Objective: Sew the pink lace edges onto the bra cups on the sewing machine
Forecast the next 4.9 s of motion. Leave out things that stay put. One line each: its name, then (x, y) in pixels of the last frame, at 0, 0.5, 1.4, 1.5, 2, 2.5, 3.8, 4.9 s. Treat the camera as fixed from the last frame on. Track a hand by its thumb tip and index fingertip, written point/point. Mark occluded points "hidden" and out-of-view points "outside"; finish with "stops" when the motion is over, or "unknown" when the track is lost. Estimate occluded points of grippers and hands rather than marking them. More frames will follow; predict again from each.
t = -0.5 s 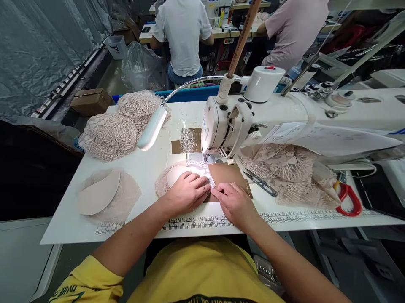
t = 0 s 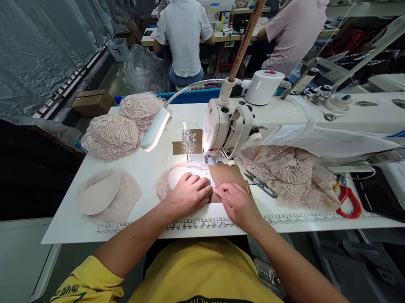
pink lace-covered bra cup: (184, 183) (184, 182) (183, 177) (183, 175) (182, 162) (182, 157) (187, 179) (188, 167)
left hand: (209, 196)/(213, 188) (201, 188)/(210, 179) (195, 178)/(207, 169) (195, 175)/(206, 166) (197, 171)/(206, 168) (199, 166)/(206, 161) (201, 176)/(206, 171) (201, 173)/(207, 167)
right hand: (225, 196)/(212, 189) (225, 192)/(213, 187) (222, 185)/(213, 186) (221, 182)/(213, 184) (218, 176)/(207, 172) (215, 174)/(208, 175) (217, 175)/(206, 169) (215, 173)/(206, 167)

